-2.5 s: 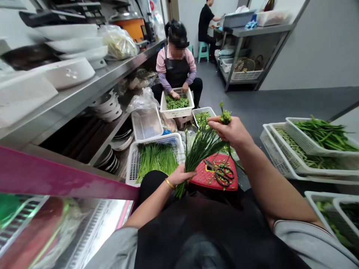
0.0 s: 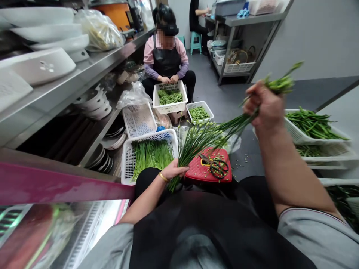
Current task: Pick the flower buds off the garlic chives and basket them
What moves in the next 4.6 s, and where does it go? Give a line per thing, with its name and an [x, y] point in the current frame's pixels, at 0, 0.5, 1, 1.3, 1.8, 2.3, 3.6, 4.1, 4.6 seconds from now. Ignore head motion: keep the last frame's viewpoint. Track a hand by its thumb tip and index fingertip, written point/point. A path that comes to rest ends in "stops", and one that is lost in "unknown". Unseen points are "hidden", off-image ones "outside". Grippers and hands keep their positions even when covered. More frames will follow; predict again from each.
bunch of garlic chives: [190, 152] [179, 153] [188, 144] [192, 148] [198, 150] [203, 149] [201, 150] [207, 145] [206, 145]
left hand: [191, 169]/[183, 174] [186, 159]/[185, 161] [191, 153]/[194, 153] [194, 164]/[202, 161] [205, 175]/[207, 168] [209, 166]/[207, 164] [213, 157]/[206, 154] [209, 156]/[204, 146] [210, 154]/[207, 150]

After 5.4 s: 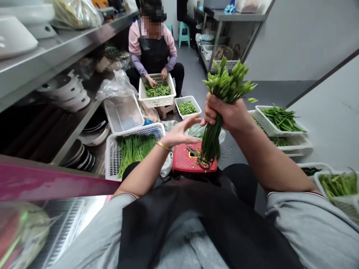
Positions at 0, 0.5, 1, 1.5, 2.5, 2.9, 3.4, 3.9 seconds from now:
bunch of garlic chives: [217, 120] [190, 143] [196, 141] stops
left hand: [198, 143]/[200, 121] [199, 148]/[199, 148] [201, 149]/[206, 148] [198, 147]/[200, 149] [200, 149]/[204, 149] [198, 149]/[201, 149] [207, 149]/[202, 151] [205, 149]/[197, 154]
right hand: [203, 99]/[209, 112] [211, 124]/[211, 120] [209, 130]/[208, 125] [207, 134]/[205, 134] [217, 125]/[218, 122] [203, 140]/[202, 143] [225, 128]/[226, 130] [201, 134]/[202, 129]

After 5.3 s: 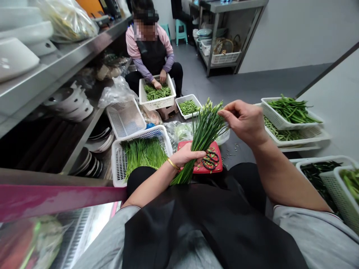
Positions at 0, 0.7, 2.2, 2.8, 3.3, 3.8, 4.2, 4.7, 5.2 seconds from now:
left hand: [208, 153]/[204, 155] [208, 149]/[200, 156] [209, 151]/[198, 154] [208, 152]/[202, 152] [208, 152]/[200, 153] [208, 153]/[203, 153] [205, 152]/[202, 152] [206, 155]/[202, 151] [209, 162]/[202, 159]
right hand: [214, 113]/[220, 115] [214, 122]/[215, 125] [233, 113]/[233, 118] [229, 116]/[228, 115] [215, 124]/[214, 126] [216, 119]/[218, 124] [230, 117]/[234, 122] [233, 114]/[234, 114] [192, 118]/[199, 124]

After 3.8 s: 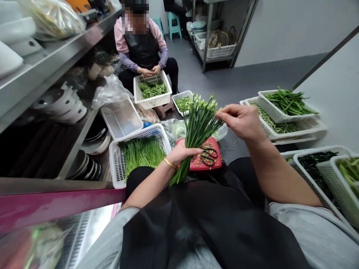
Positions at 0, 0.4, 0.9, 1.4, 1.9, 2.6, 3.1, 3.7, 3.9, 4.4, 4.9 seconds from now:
bunch of garlic chives: [193, 142] [192, 142] [190, 143] [194, 147] [180, 125] [183, 127] [189, 148] [199, 158] [199, 158] [196, 150] [198, 162]
black scissors: [208, 155] [208, 155] [208, 155] [208, 155] [208, 155] [203, 152] [227, 171] [235, 171] [232, 168] [233, 169] [233, 171]
left hand: [206, 151]/[201, 150] [203, 150]/[200, 150] [204, 153]/[199, 149] [207, 159]/[200, 157] [193, 142]/[190, 142] [195, 136]/[196, 136] [200, 153]/[203, 151] [213, 167]/[199, 168] [213, 167]/[199, 169] [206, 159]/[195, 162] [211, 171]/[208, 174]
right hand: [212, 116]/[214, 121] [227, 113]/[231, 117] [230, 109]/[231, 109] [188, 116]/[195, 121] [165, 110]/[172, 112] [209, 158]/[211, 156] [222, 175]/[226, 178] [222, 166]/[223, 170] [222, 166]/[223, 172] unknown

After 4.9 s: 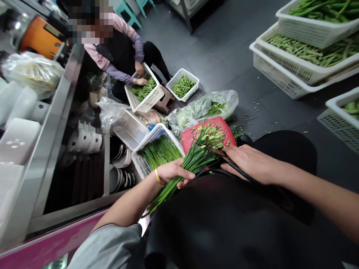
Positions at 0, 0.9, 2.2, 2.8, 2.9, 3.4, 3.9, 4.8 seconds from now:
bunch of garlic chives: [185, 167] [186, 172] [165, 158] [166, 162] [167, 162] [165, 165] [174, 162] [166, 161]
black scissors: [234, 166] [237, 154] [192, 156] stops
left hand: [196, 179]/[205, 175] [201, 184]/[207, 180] [182, 151]/[179, 151] [176, 158]/[178, 162] [178, 157]/[179, 161] [185, 160]/[183, 163] [191, 173]/[191, 171] [181, 162]/[176, 170]
right hand: [221, 162]/[224, 160] [225, 157]/[232, 164] [189, 125]/[191, 117] [185, 136]/[188, 136] [186, 136]/[189, 137] [187, 137]/[185, 135] [200, 141]/[201, 145] [192, 142]/[188, 146]

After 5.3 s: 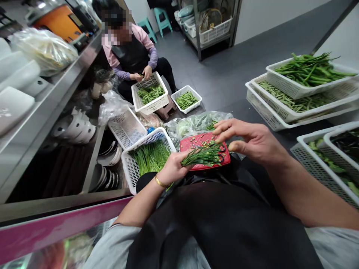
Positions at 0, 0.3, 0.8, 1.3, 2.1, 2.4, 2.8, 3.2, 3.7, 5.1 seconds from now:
bunch of garlic chives: [190, 159] [189, 160] [178, 158] [176, 163] [185, 165] [152, 139] [157, 135] [165, 141] [121, 120] [157, 149]
left hand: [197, 163]/[203, 155] [191, 162]/[201, 151] [187, 156]/[187, 137] [184, 160]/[182, 144] [191, 165]/[197, 159] [165, 140]/[169, 136] [148, 111]/[161, 116] [161, 120]/[168, 118] [138, 126]/[135, 126] [158, 141]/[154, 145]
right hand: [223, 142]/[215, 142] [210, 151]/[210, 155] [210, 146]/[208, 149] [218, 157]/[216, 160] [205, 154]/[207, 155] [215, 167]/[216, 158] [179, 144]/[169, 143] [169, 158]/[171, 154] [176, 140]/[178, 140] [214, 124]/[215, 125]

